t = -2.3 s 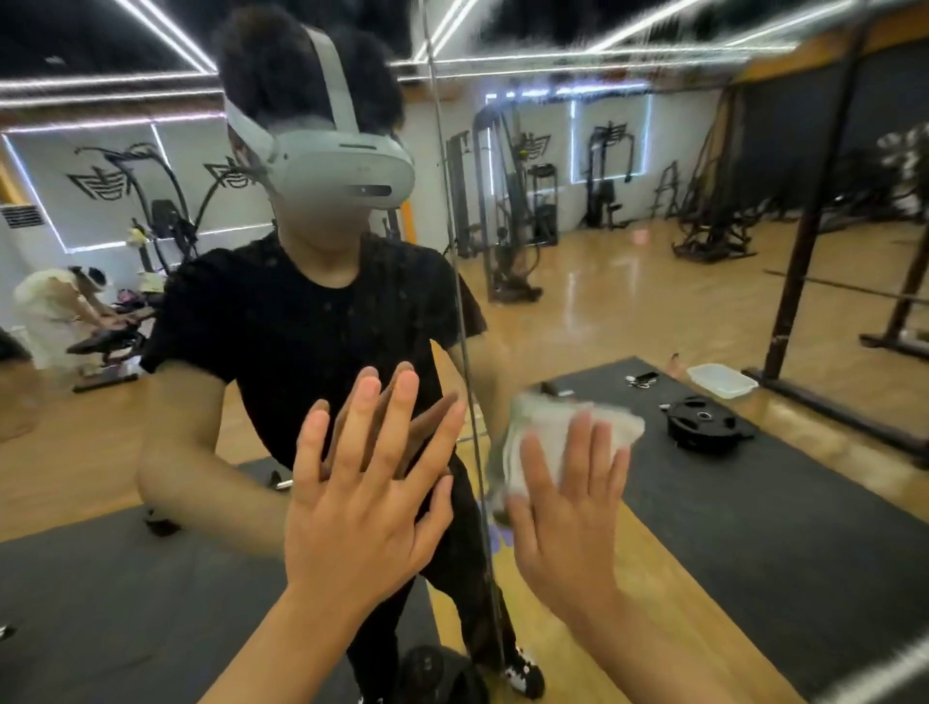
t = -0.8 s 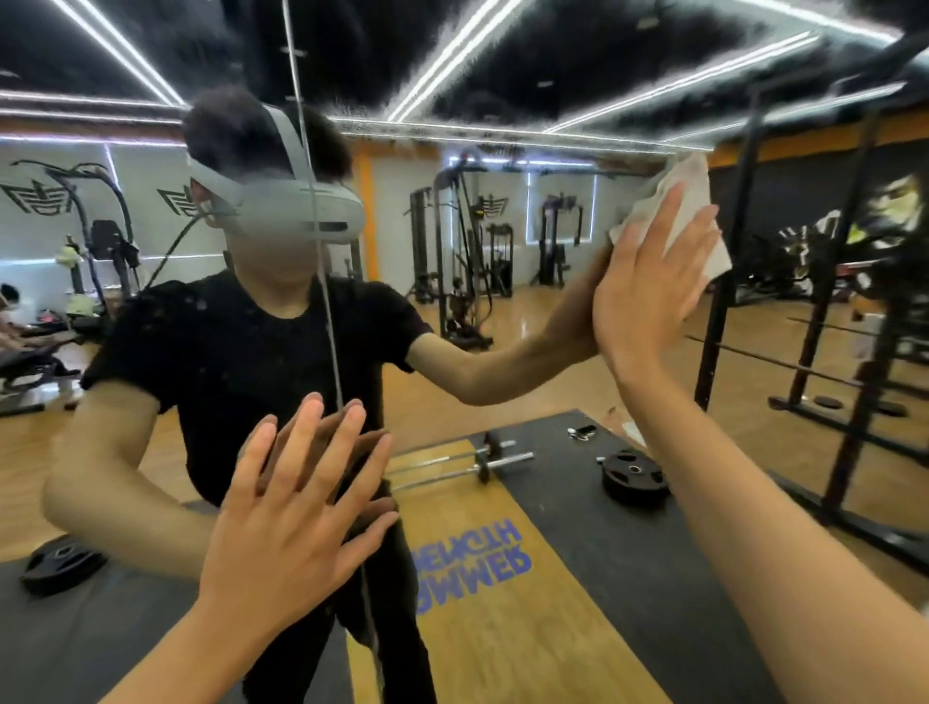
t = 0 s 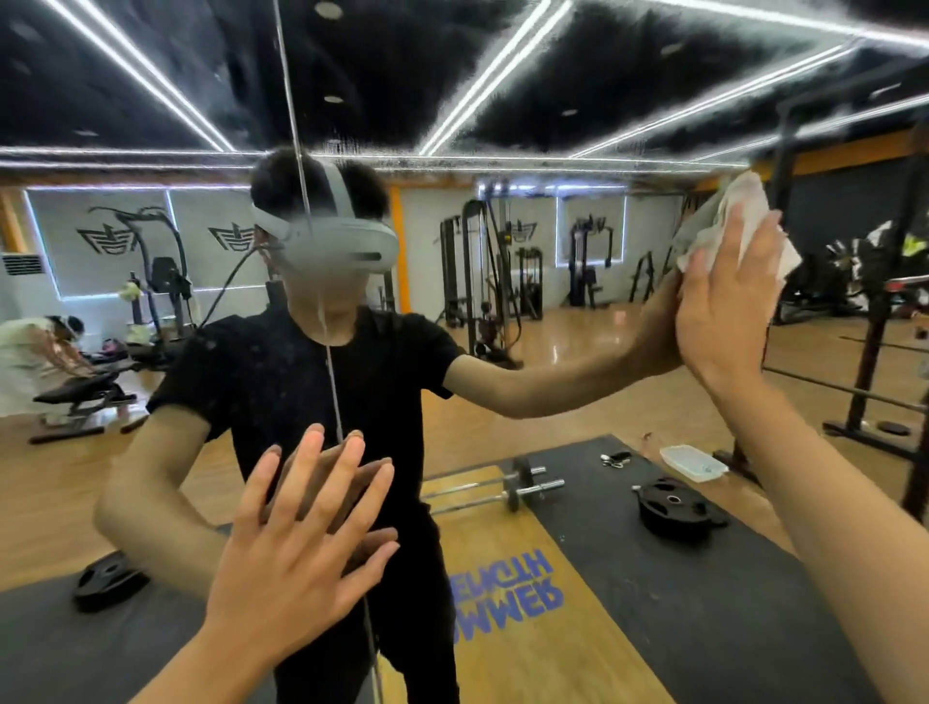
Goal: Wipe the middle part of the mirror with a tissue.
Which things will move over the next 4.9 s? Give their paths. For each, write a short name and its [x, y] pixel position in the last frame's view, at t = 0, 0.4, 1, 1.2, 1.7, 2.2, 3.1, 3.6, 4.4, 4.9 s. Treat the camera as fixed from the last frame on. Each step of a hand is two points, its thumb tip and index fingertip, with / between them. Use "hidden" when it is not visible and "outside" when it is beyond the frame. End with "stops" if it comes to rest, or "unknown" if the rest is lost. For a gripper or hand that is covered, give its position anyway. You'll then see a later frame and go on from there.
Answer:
folded white tissue: [737, 241] [365, 269] [724, 245] [480, 245] [692, 270] [485, 424] [499, 527] [513, 390] [530, 493] [548, 439]
left hand: [385, 526]/[375, 454] [382, 529]/[376, 455] [384, 526]/[376, 454] [382, 528]/[373, 454] [369, 523]/[373, 452] [366, 522]/[371, 452] stops
right hand: [704, 244]/[738, 207] [310, 312]/[316, 227] [688, 234]/[736, 204] [422, 289]/[452, 208] [655, 282]/[690, 241] [444, 461]/[441, 401] [477, 566]/[462, 515] [470, 437]/[478, 368] [495, 532]/[496, 466] [490, 491]/[509, 408]

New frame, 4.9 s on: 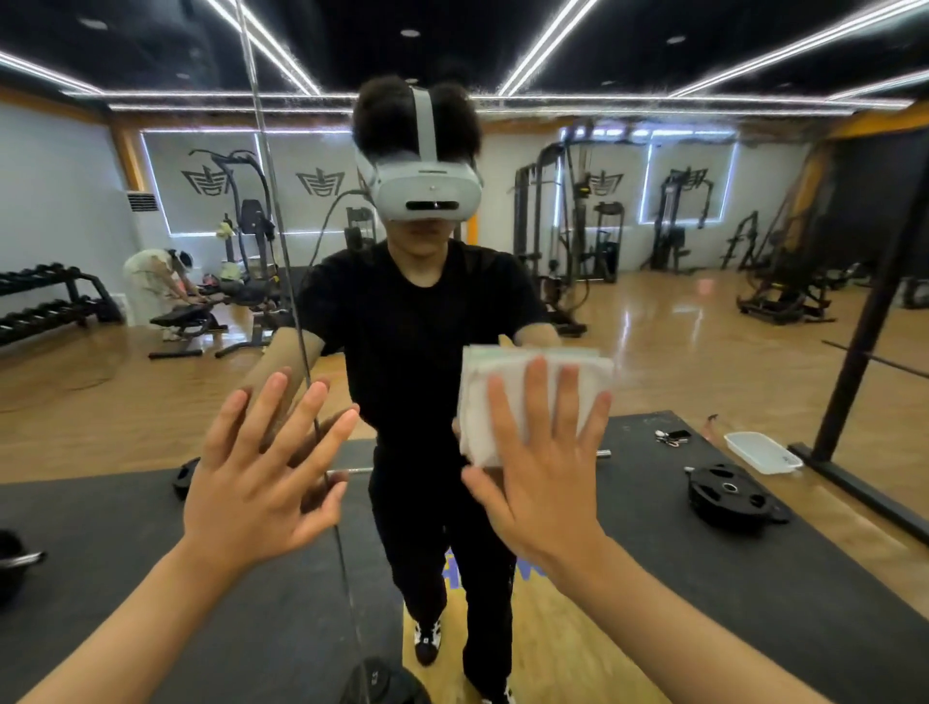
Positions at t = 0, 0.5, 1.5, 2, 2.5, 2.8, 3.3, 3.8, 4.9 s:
folded white tissue: [533, 405] [526, 442] [635, 235] [737, 246] [804, 301] [563, 419] [588, 418] [693, 172] [506, 210]
left hand: [341, 464]/[348, 396] [345, 468]/[354, 399] [446, 381]/[445, 311] stops
right hand: [463, 450]/[496, 368] [508, 479]/[489, 424] [584, 258]/[612, 184] [674, 265]/[713, 189] [747, 316]/[794, 255] [512, 445]/[533, 383] [537, 434]/[567, 376] [634, 187]/[690, 113] [477, 264]/[466, 178]

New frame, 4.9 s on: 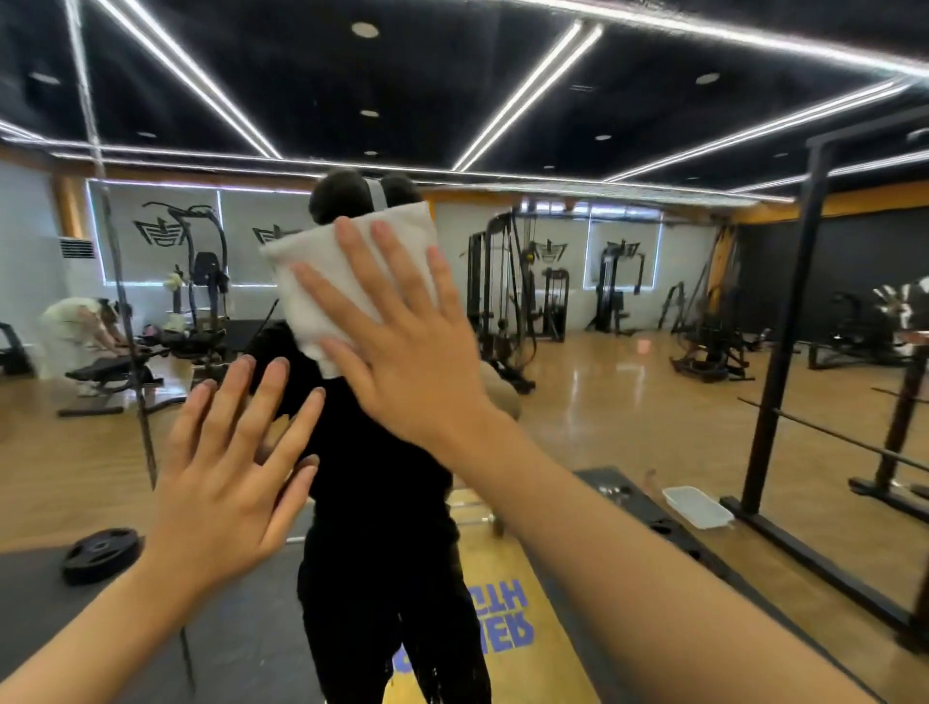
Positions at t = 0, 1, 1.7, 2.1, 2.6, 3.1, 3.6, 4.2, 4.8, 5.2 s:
folded white tissue: [360, 286] [379, 262] [645, 274] [829, 257] [514, 172] [817, 187] [541, 168] [699, 273] [785, 324] [608, 476]
left hand: [308, 449]/[307, 380] [309, 452]/[309, 384] [496, 426]/[499, 353] [493, 422]/[491, 351] [490, 423]/[493, 351] [498, 421]/[499, 351] [489, 423]/[491, 353] stops
right hand: [332, 334]/[319, 257] [353, 308]/[341, 232] [618, 301]/[623, 236] [788, 257]/[826, 207] [496, 231]/[477, 152] [766, 187]/[813, 134] [526, 230]/[508, 155] [647, 289]/[679, 230] [742, 334]/[771, 284] [581, 511]/[573, 456]

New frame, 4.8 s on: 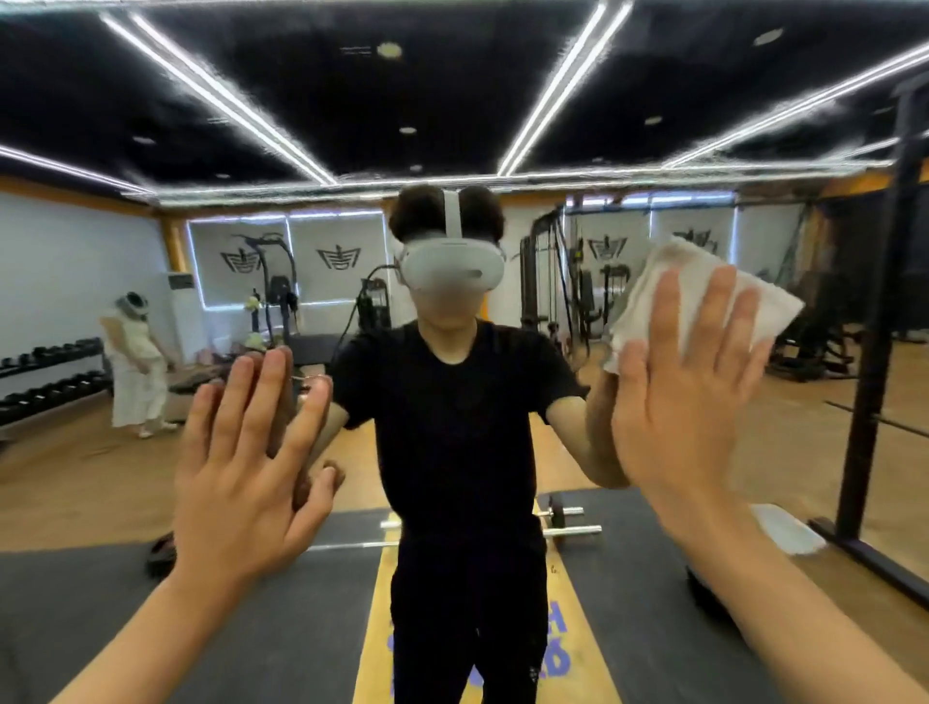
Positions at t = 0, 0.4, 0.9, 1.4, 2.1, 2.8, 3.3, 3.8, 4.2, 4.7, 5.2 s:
folded white tissue: [701, 319] [487, 515] [464, 510] [443, 465] [542, 424] [630, 213] [674, 273] [686, 287] [653, 462] [677, 500] [460, 335]
right hand: [644, 335]/[683, 267] [455, 556]/[438, 491] [434, 551]/[420, 484] [415, 512]/[402, 446] [531, 468]/[500, 413] [573, 238]/[601, 156] [621, 306]/[627, 228] [630, 325]/[636, 245] [620, 493]/[611, 427] [627, 521]/[638, 447] [429, 386]/[421, 311]

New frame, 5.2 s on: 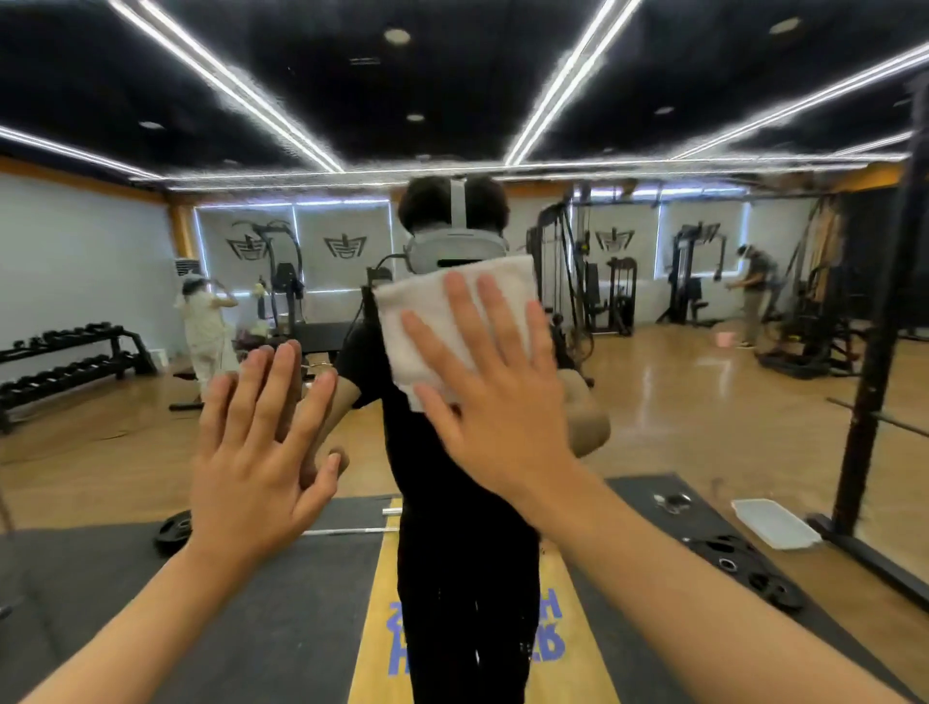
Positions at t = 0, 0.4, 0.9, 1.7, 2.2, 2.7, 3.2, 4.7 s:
folded white tissue: [459, 329] [519, 218] [630, 385] [844, 350] [693, 172] outside [647, 270] [807, 479]
left hand: [333, 436]/[319, 365] [337, 432]/[324, 362] [325, 430]/[316, 361] [593, 397]/[579, 320] [597, 397]/[591, 322] [596, 396]/[594, 321] [586, 397]/[564, 323] [590, 395]/[588, 327]
right hand: [429, 377]/[422, 306] [454, 235]/[489, 159] [593, 423]/[590, 361] [792, 379]/[804, 317] [629, 200]/[651, 119] outside [629, 319]/[618, 250] [769, 503]/[763, 443]

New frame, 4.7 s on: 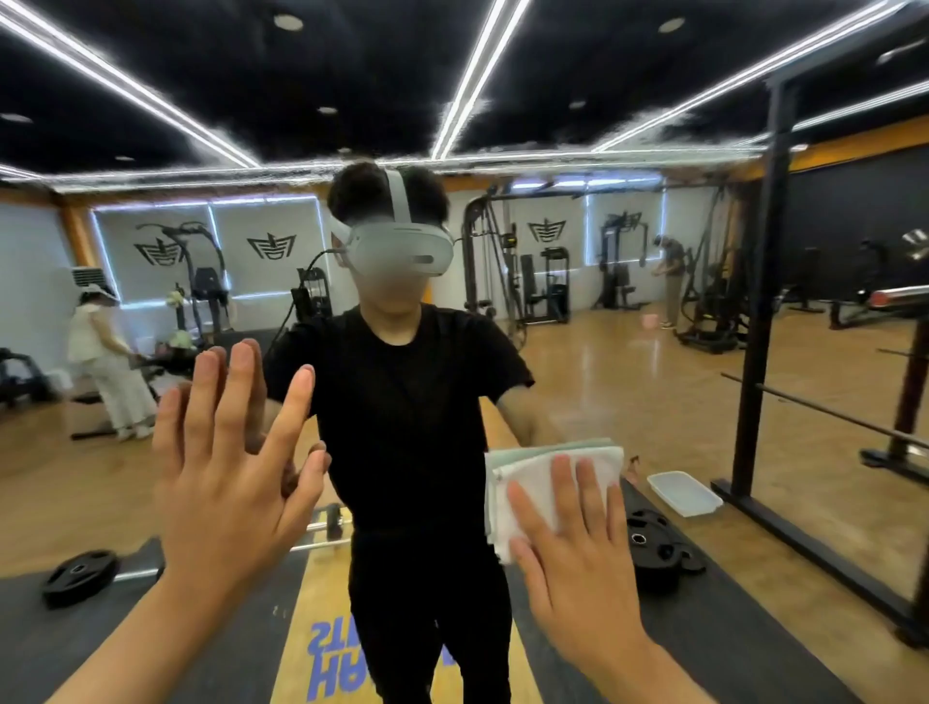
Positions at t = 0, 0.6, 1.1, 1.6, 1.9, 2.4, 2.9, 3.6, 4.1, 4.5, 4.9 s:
folded white tissue: [555, 498] [650, 436] [661, 482] [394, 218] [551, 230] [424, 298] [679, 319] [554, 429] [688, 395] [730, 339] [730, 334]
left hand: [311, 435]/[292, 362] [313, 438]/[294, 362] [316, 439]/[296, 365] [315, 435]/[293, 363] [313, 443]/[293, 363] [314, 438]/[291, 364] [317, 441]/[291, 363] [303, 433]/[288, 360] [306, 432]/[288, 361] [398, 412]/[361, 334] [579, 385]/[571, 307]
right hand: [521, 527]/[516, 464] [605, 452]/[615, 390] [615, 506]/[625, 446] [342, 250]/[348, 167] [518, 266]/[520, 191] [373, 335]/[379, 257] [639, 346]/[654, 284] [527, 470]/[519, 410] [649, 413]/[672, 356] [680, 359]/[700, 293] [687, 361]/[697, 294]

